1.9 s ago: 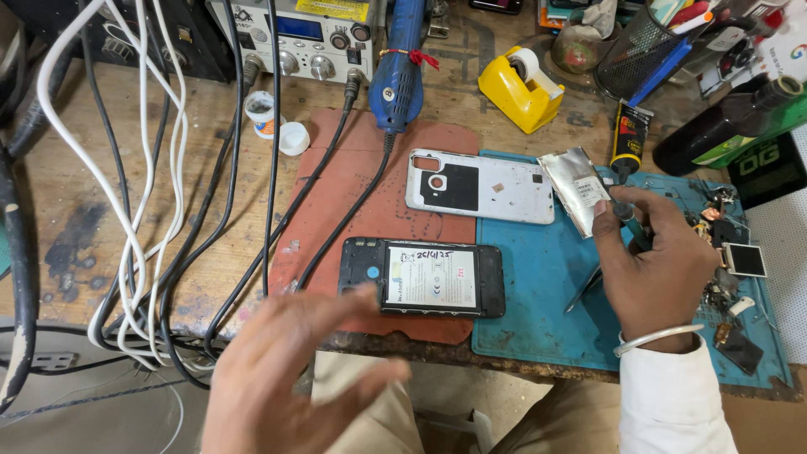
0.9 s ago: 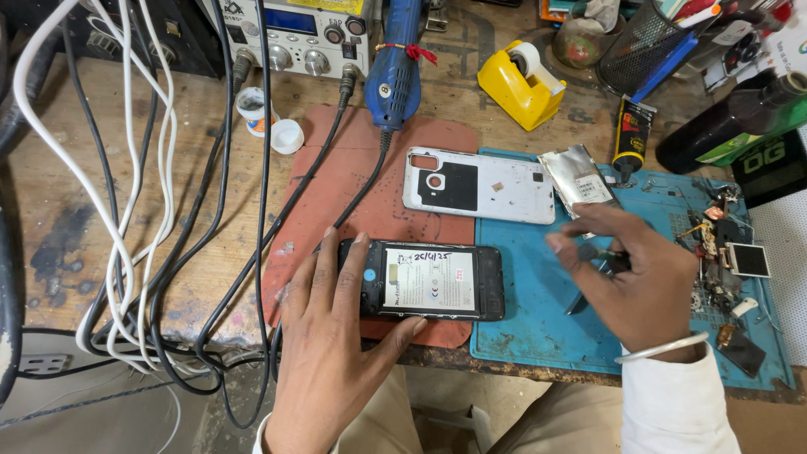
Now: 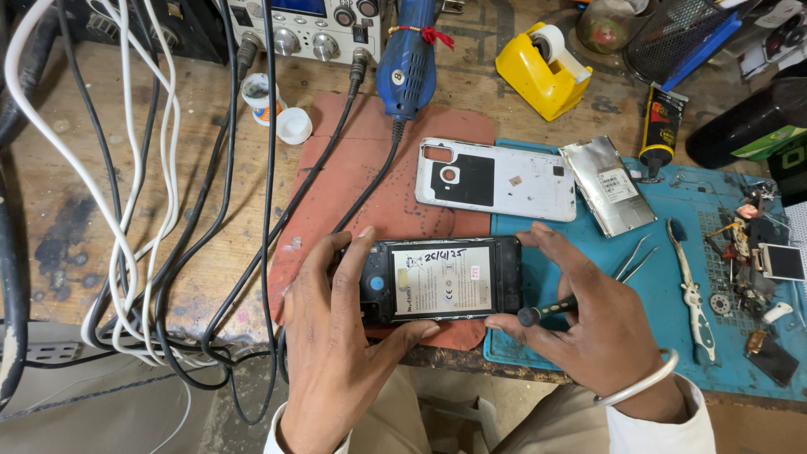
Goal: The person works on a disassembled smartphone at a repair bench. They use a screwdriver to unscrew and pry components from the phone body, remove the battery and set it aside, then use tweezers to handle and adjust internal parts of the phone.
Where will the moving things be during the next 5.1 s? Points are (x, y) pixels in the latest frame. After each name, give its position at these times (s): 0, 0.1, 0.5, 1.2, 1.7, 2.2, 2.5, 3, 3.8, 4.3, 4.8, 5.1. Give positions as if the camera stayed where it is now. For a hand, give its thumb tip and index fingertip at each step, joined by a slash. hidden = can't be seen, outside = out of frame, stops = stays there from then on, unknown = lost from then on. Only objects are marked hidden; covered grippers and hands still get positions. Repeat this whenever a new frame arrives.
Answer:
green precision screwdriver: (555, 308) (554, 308) (561, 306) (585, 322) (585, 321) (554, 302) (544, 299) (550, 289) (538, 295) (487, 295) (450, 292) (505, 254)
left hand: (432, 326)/(364, 228) (431, 327)/(363, 229) (434, 328)/(348, 232) (443, 336)/(343, 233) (439, 335)/(343, 238) (442, 331)/(360, 233) (442, 327)/(362, 231) (442, 327)/(362, 230) (442, 327)/(373, 237) (442, 325)/(373, 236) (434, 321)/(371, 234) (453, 335)/(381, 233)
right hand: (499, 331)/(545, 225) (498, 331)/(544, 225) (502, 334)/(561, 218) (511, 332)/(596, 224) (512, 333)/(589, 221) (501, 338)/(557, 216) (495, 337)/(544, 217) (504, 320)/(554, 214) (507, 315)/(526, 219) (470, 327)/(476, 210) (431, 316)/(429, 202) (482, 252)/(485, 210)

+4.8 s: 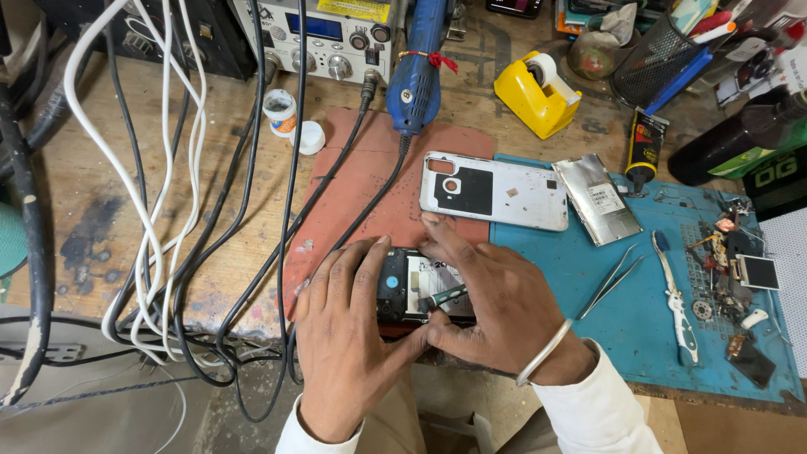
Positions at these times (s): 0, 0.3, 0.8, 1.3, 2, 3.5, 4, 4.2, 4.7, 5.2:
black smartphone body with white battery label: (430, 285) (444, 287) (450, 287) (452, 285) (457, 285) stops
green precision screwdriver: (451, 294) (503, 259) (488, 218) (466, 223) (423, 202) (403, 202) (399, 206) (404, 201) (410, 197) (390, 216)
left hand: (435, 323)/(378, 239) (453, 336)/(388, 238) (447, 337)/(377, 238) (444, 325)/(377, 236) (442, 327)/(382, 252) (438, 326)/(383, 251) (433, 327)/(381, 251) (438, 327)/(381, 253) (441, 326)/(380, 251) (428, 328)/(380, 252)
right hand: (433, 318)/(433, 209) (481, 258)/(485, 218) (471, 241)/(543, 183) (449, 248)/(504, 187) (410, 225)/(444, 166) (392, 227)/(411, 158) (380, 230)/(406, 161) (390, 229)/(418, 166) (389, 230)/(418, 148) (375, 233)/(392, 164)

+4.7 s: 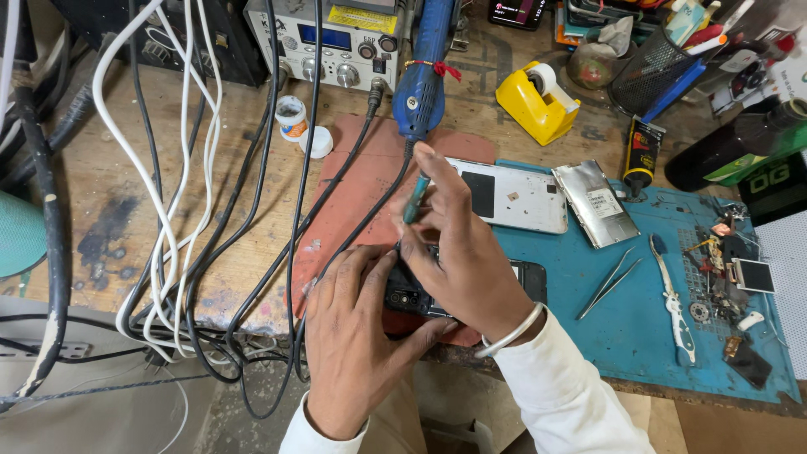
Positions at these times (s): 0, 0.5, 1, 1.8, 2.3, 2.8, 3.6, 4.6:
black smartphone body with white battery label: (460, 284) (461, 288) (465, 287) (440, 288) stops
green precision screwdriver: (415, 199) (396, 217) (602, 268) (591, 251) (573, 255) (555, 245) (558, 242) (568, 235)
right hand: (394, 231)/(424, 151) (381, 234)/(399, 167) (559, 280)/(686, 242) (552, 263)/(663, 217) (536, 273)/(623, 222) (533, 259)/(584, 204) (538, 261)/(599, 220) (551, 252)/(610, 212)

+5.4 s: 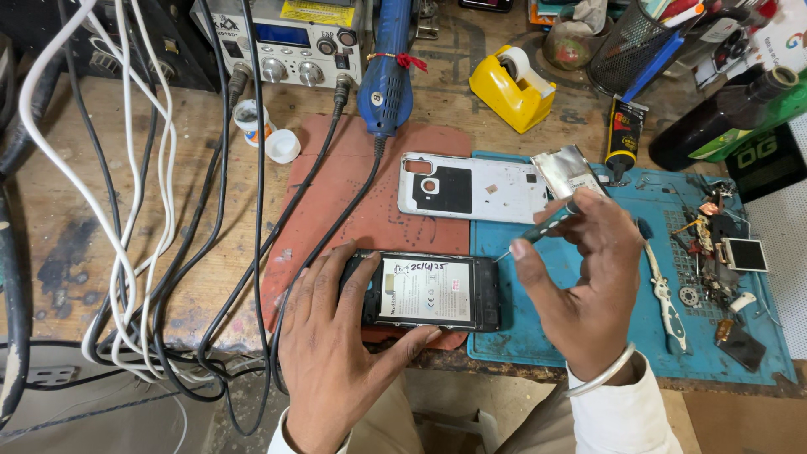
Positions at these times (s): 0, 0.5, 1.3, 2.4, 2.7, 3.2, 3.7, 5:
green precision screwdriver: (543, 227) (546, 226) (540, 230) (549, 230) (545, 232) (540, 229) (552, 230) (561, 231)
right hand: (529, 249)/(590, 192) (530, 243)/(592, 190) (522, 257)/(585, 196) (524, 253)/(595, 201) (524, 249)/(590, 198) (515, 254)/(586, 196) (524, 255)/(598, 203) (535, 255)/(611, 202)

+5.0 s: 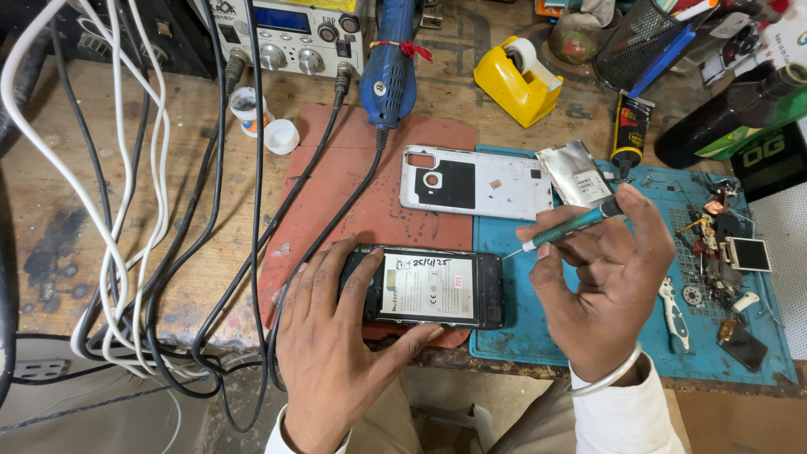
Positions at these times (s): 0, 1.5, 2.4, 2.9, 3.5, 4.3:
green precision screwdriver: (566, 228) (552, 305) (543, 301) (550, 299) (539, 303) (543, 300)
left hand: (432, 326)/(372, 254) (433, 321)/(371, 251) (432, 320)/(370, 250) (446, 331)/(421, 250) (508, 328)/(511, 303) (513, 323)/(495, 304)
right hand: (539, 252)/(620, 199) (531, 325)/(597, 263) (529, 326)/(595, 269) (526, 318)/(592, 266) (532, 321)/(591, 272) (509, 322)/(586, 272)

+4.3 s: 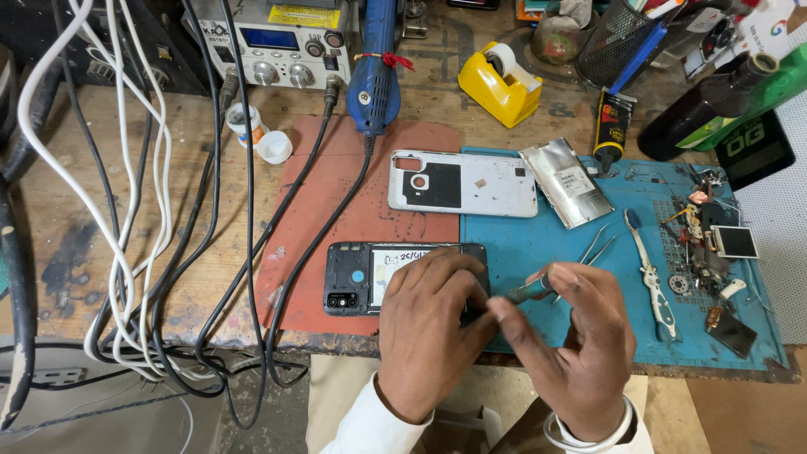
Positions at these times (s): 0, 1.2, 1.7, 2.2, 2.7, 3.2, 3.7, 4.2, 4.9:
black smartphone body with white battery label: (406, 280) (407, 279) (407, 279) (410, 279) (404, 273) (395, 293) (399, 234) (435, 184) (402, 192)
green precision screwdriver: (527, 291) (571, 280) (592, 268) (543, 270) (529, 265) stops
left hand: (504, 317)/(486, 299) (500, 329)/(477, 266) (463, 328)/(446, 238) (427, 324)/(406, 241) (413, 313)/(392, 234) (412, 311)/(371, 264) (394, 274)/(375, 207) (414, 221)/(422, 185) (388, 220)/(363, 184)
right hand: (498, 315)/(564, 262) (545, 301)/(639, 250) (567, 276)/(658, 247) (531, 277)/(551, 277) (518, 276)/(539, 259) stops

